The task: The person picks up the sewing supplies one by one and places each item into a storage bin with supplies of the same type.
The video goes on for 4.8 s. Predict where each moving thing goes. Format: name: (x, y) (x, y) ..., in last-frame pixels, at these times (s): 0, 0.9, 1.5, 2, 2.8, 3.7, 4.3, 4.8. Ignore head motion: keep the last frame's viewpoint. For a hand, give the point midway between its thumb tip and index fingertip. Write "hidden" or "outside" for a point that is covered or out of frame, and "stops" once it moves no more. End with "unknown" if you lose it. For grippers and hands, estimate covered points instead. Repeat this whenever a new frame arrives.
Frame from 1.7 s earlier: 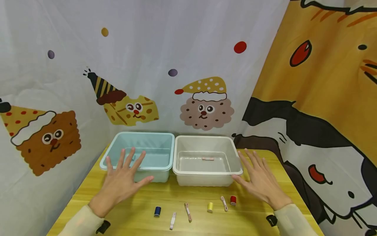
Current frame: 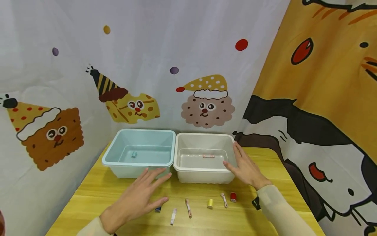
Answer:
dark blue thread spool: (158, 210) (158, 210) (158, 210) (158, 206) (159, 204) (162, 192) (161, 182) (158, 170)
left hand: (171, 186) (164, 205) (162, 209) (161, 211) (161, 209) (164, 196) (164, 184) (161, 172)

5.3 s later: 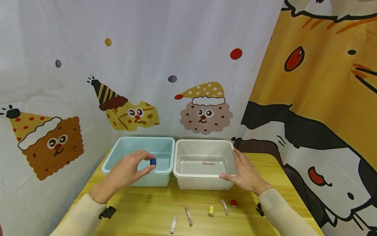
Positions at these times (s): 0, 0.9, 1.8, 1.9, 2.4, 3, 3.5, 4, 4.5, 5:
dark blue thread spool: (153, 162) (155, 145) (162, 141) (163, 140) (162, 139) (164, 158) stops
left hand: (155, 165) (157, 148) (165, 144) (165, 144) (165, 142) (166, 143) (168, 155) (175, 170) (179, 195) (176, 213)

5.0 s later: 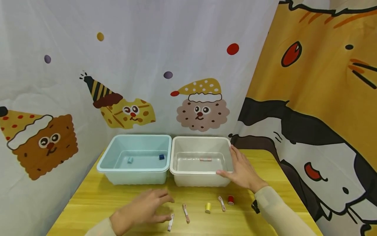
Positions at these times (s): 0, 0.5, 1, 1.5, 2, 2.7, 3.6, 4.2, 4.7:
white folded band: (171, 222) (171, 222) (171, 222) (171, 222) (171, 218) (171, 215) (178, 186) (185, 169) (189, 157)
left hand: (173, 211) (172, 222) (170, 221) (172, 221) (173, 221) (174, 218) (180, 188) (189, 171) (191, 160)

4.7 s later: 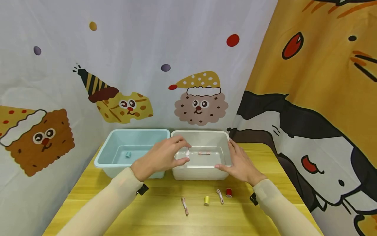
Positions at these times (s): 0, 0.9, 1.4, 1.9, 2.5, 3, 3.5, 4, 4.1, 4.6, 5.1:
white folded band: (187, 153) (189, 140) (190, 138) (189, 137) (192, 160) stops
left hand: (190, 155) (192, 143) (193, 139) (192, 139) (193, 139) (194, 143) (195, 152) (196, 162) (196, 165) (196, 179) (190, 196)

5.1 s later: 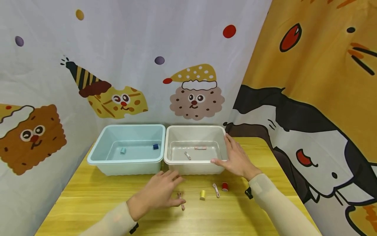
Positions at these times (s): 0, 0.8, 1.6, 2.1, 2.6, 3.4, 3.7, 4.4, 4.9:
pink and white folded band: (181, 201) (181, 201) (181, 202) (180, 199) (181, 194) (184, 183) (184, 178) (184, 168) (187, 155)
left hand: (186, 192) (184, 205) (184, 203) (183, 200) (185, 196) (188, 184) (188, 178) (190, 167) (191, 155)

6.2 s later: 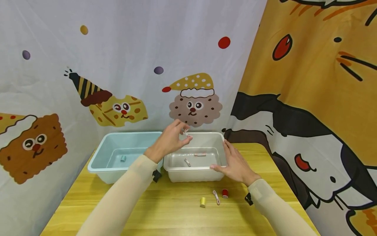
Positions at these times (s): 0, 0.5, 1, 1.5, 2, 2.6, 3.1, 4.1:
pink and white folded band: (187, 134) (186, 134) (184, 160) stops
left hand: (192, 134) (190, 135) (191, 137) (192, 142) (192, 152) (195, 168) (195, 178) (203, 195)

